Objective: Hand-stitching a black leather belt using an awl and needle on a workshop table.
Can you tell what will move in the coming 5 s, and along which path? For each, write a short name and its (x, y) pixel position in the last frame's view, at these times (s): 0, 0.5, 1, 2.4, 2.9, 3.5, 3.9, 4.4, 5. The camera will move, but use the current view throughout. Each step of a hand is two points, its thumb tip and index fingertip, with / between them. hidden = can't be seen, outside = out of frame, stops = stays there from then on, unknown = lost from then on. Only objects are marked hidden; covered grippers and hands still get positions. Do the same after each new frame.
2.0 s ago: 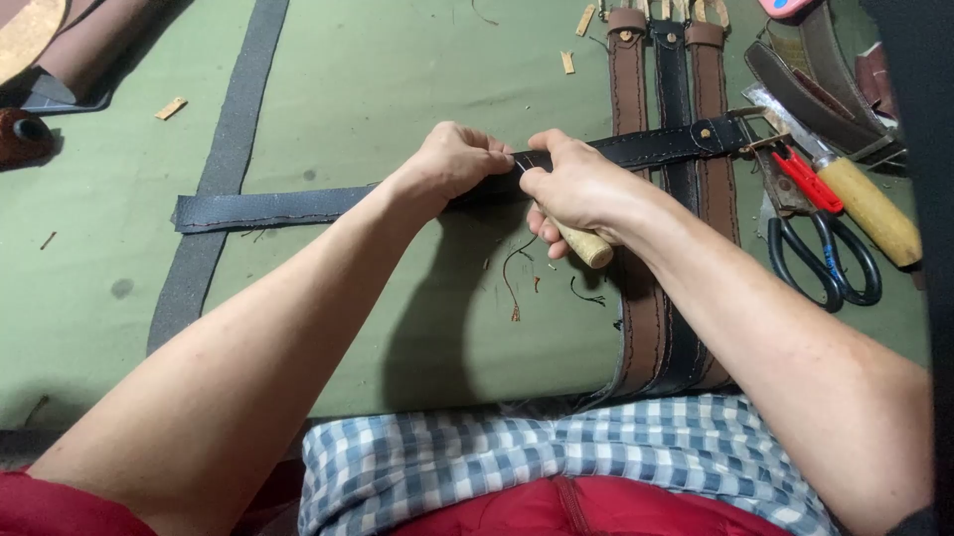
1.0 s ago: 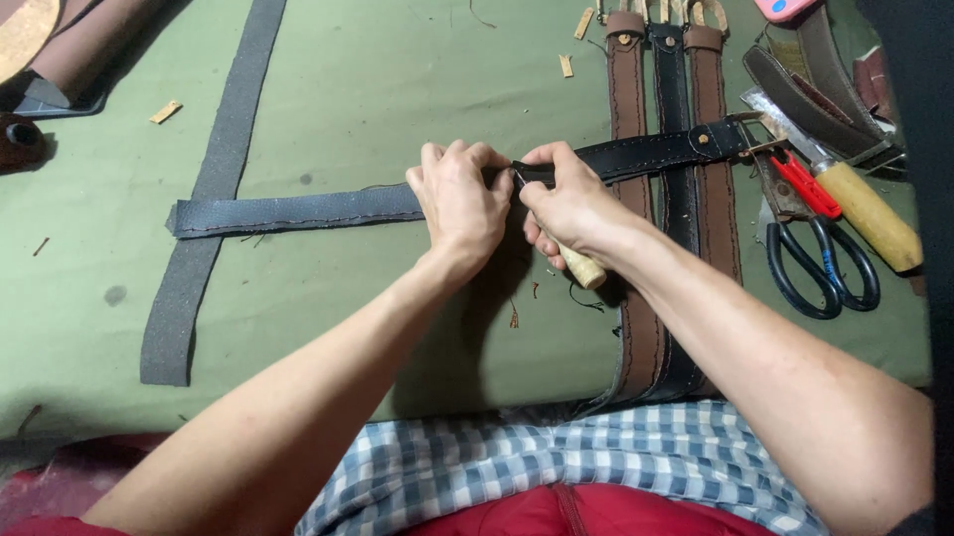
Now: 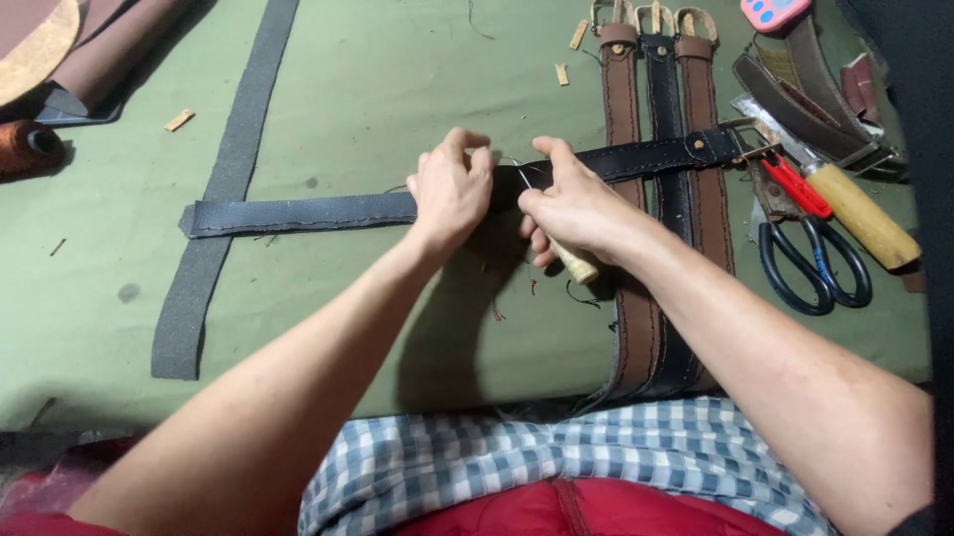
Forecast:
wooden-handled awl: (562, 250) (565, 242) (564, 243) (567, 237) (564, 238) (564, 237) (565, 238) (557, 249) (556, 221)
needle with brown thread: (507, 161) (517, 260) (519, 257) (524, 243) (525, 246) (525, 245) (525, 244) (507, 261) (510, 236)
left hand: (483, 150)/(489, 145) (512, 174)/(504, 135) (503, 153)/(509, 157) (512, 138)/(506, 141) (515, 134)/(515, 132) (498, 149)/(482, 155) (528, 173)/(519, 156) (515, 163)/(511, 162) (507, 162)/(506, 160)
right hand: (527, 198)/(540, 154) (533, 207)/(543, 147) (532, 206)/(542, 157) (529, 203)/(541, 152) (526, 206)/(542, 152) (526, 208)/(542, 157) (529, 205)/(548, 156) (534, 199)/(543, 176) (532, 187)/(527, 168)

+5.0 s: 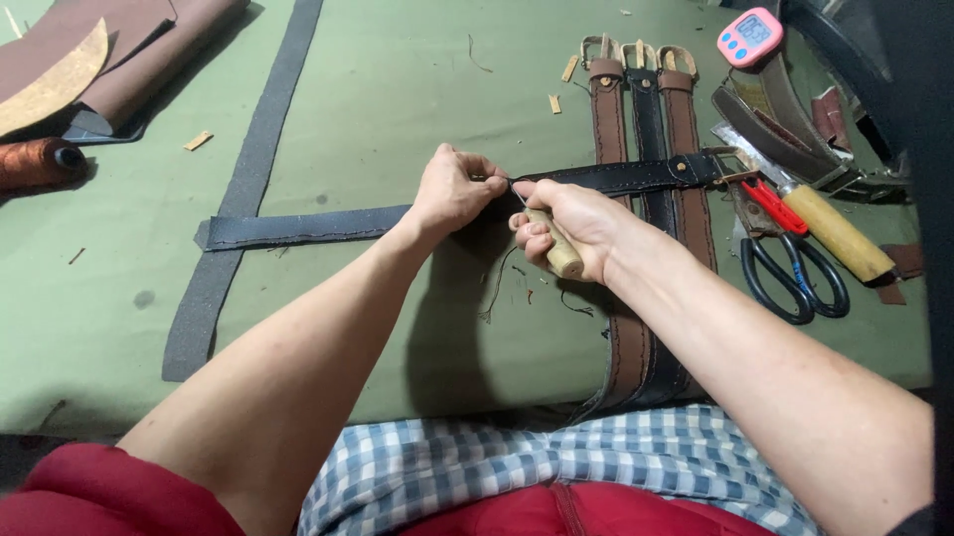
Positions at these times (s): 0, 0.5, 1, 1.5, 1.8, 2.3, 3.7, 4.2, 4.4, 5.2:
wooden-handled awl: (550, 238) (547, 250) (546, 250) (536, 178) (537, 178) (556, 229) (540, 184) (664, 212) (737, 187) (771, 175)
needle with brown thread: (507, 253) (511, 253) (512, 253) (517, 246) (517, 246) (518, 244) (516, 245) (535, 225) stops
left hand: (504, 185)/(502, 183) (514, 186)/(509, 189) (508, 179)/(507, 188) (507, 181)/(504, 186) (509, 183)/(504, 185) (506, 182)/(504, 182) (502, 183)/(502, 183) (498, 177)/(499, 174) (489, 172)/(483, 182) (482, 178)/(491, 193)
right hand: (527, 206)/(522, 190) (526, 216)/(523, 178) (526, 214)/(522, 180) (520, 184)/(517, 179) (526, 173)/(523, 183) (522, 191)/(521, 194) (520, 183)/(520, 189) (631, 169)/(644, 155) (721, 200)/(744, 155) (575, 162)/(584, 174)

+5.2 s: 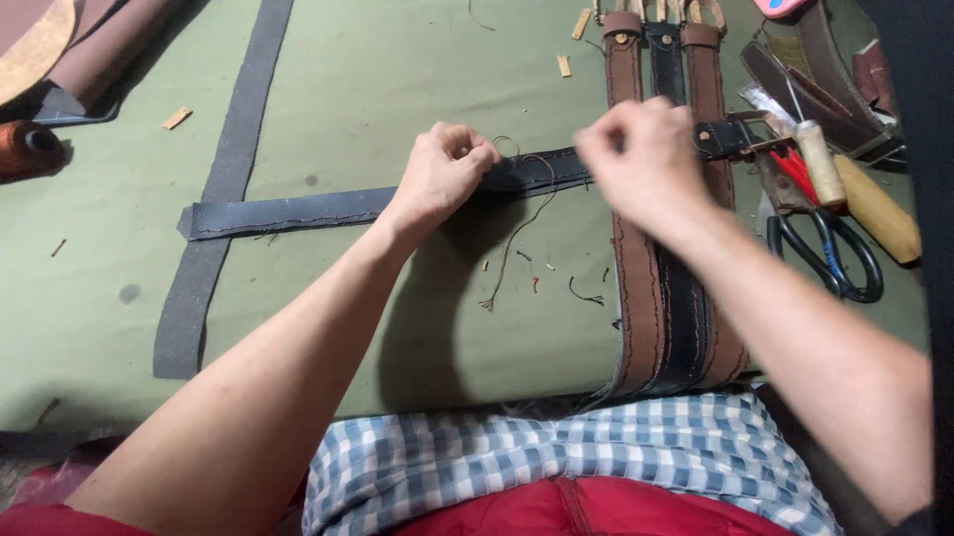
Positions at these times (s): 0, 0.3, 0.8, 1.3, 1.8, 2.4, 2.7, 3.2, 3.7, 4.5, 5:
left hand: (482, 153)/(493, 170) (515, 157)/(501, 167) (503, 162)/(503, 165) (503, 161)/(505, 163) (510, 153)/(509, 159) (514, 162)/(509, 165) (517, 158)/(510, 161) (513, 163)/(504, 166) (515, 159)/(506, 164) (517, 157)/(507, 162) (512, 156)/(500, 170)
right hand: (586, 133)/(595, 146) (549, 171)/(546, 175) (555, 161)/(556, 164) (531, 164)/(525, 164) (526, 167)/(519, 161) (527, 158)/(525, 158) (521, 158)/(524, 154) (525, 161)/(525, 158) stops

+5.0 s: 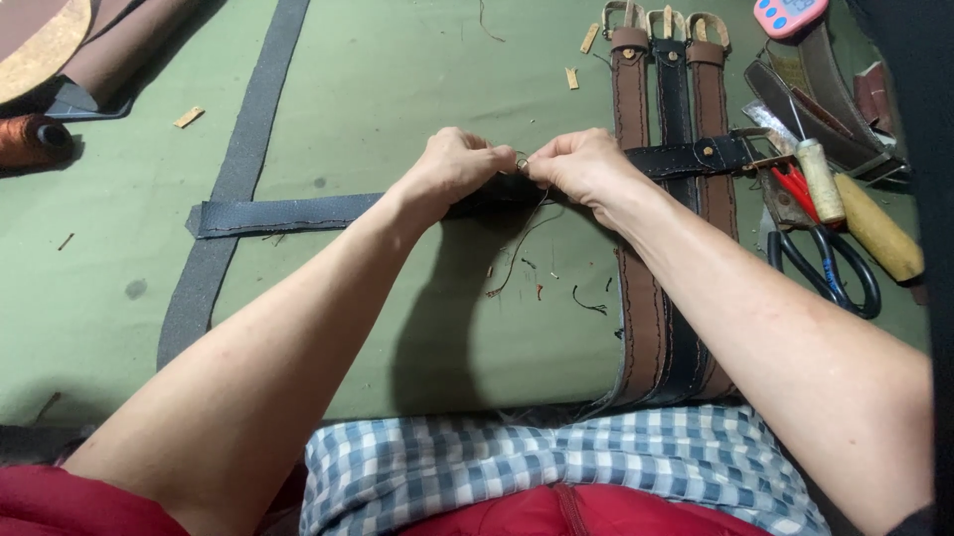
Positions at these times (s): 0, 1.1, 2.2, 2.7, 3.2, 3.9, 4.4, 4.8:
needle with brown thread: (537, 208) (516, 162) (487, 203) (472, 210) (437, 253) (453, 235) stops
left hand: (518, 166)/(506, 179) (491, 153)/(479, 161) (481, 156)/(478, 163) (418, 186)/(397, 182) (501, 186)/(494, 178) (486, 175)/(482, 177) (495, 177)/(489, 169) (485, 172)/(487, 174)
right hand: (526, 175)/(528, 171) (553, 165)/(541, 162) (567, 168)/(561, 165) (566, 176)/(561, 170) (566, 175)/(561, 169) (570, 171)/(560, 168) (531, 172)/(525, 165) (531, 174)/(527, 162)

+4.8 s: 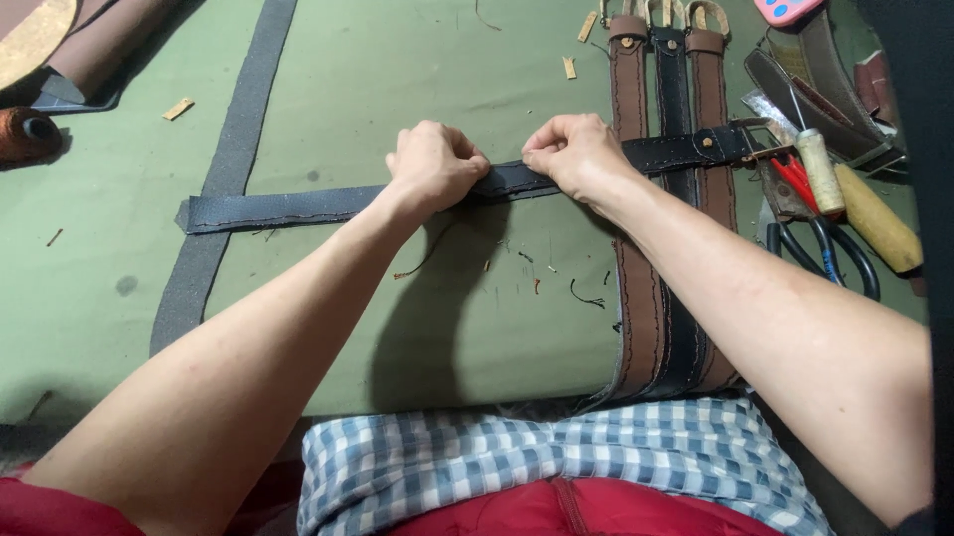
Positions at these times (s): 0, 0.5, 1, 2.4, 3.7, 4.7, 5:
needle with brown thread: (449, 225) (444, 231) (451, 189) (461, 207) (516, 160) (442, 165) (498, 202)
left hand: (482, 163)/(484, 166) (502, 158)/(488, 159) (304, 179)/(295, 181) (451, 160)/(444, 156) (483, 168)/(475, 167) (383, 197)/(386, 178) (433, 377)/(448, 373)
right hand: (529, 166)/(525, 154) (518, 169)/(517, 154) (515, 167)/(519, 162) (535, 171)/(529, 157) (542, 146)/(538, 143) (535, 176)/(527, 160) (536, 176)/(530, 160)

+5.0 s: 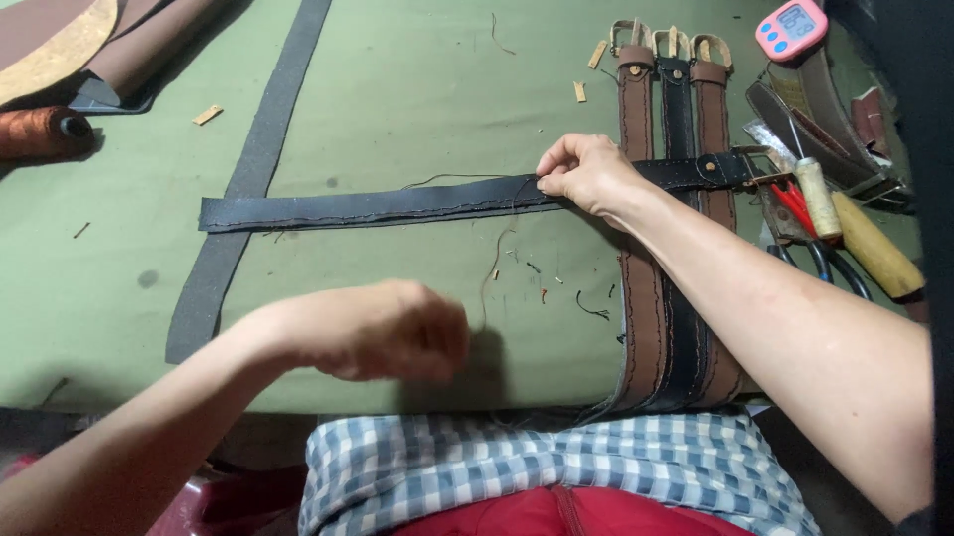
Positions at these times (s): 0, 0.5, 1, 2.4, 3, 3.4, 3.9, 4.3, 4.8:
black leather belt with buckle: (483, 197) (509, 192) (496, 197) (505, 193) (491, 197) (493, 197) (494, 197) (494, 197) (511, 195)
wooden-handled awl: (812, 182) (812, 182) (812, 182) (706, 146) (560, 236) stops
needle with brown thread: (513, 208) (505, 240) (505, 239) (502, 250) stops
left hand: (444, 373)/(458, 370) (510, 178)/(517, 168) (522, 178)/(516, 180) (512, 178)/(512, 182) (522, 179)/(518, 182) (523, 177)/(519, 181) (522, 179)/(518, 182) (521, 179)/(517, 180) (515, 179)/(514, 175)
right hand: (546, 189)/(541, 173) (543, 187)/(537, 169) (545, 188)/(538, 170) (693, 124)/(682, 129) (539, 206)/(550, 175) (539, 207)/(548, 176) (540, 208)/(547, 176) (542, 203)/(548, 165) (539, 202)/(531, 174)

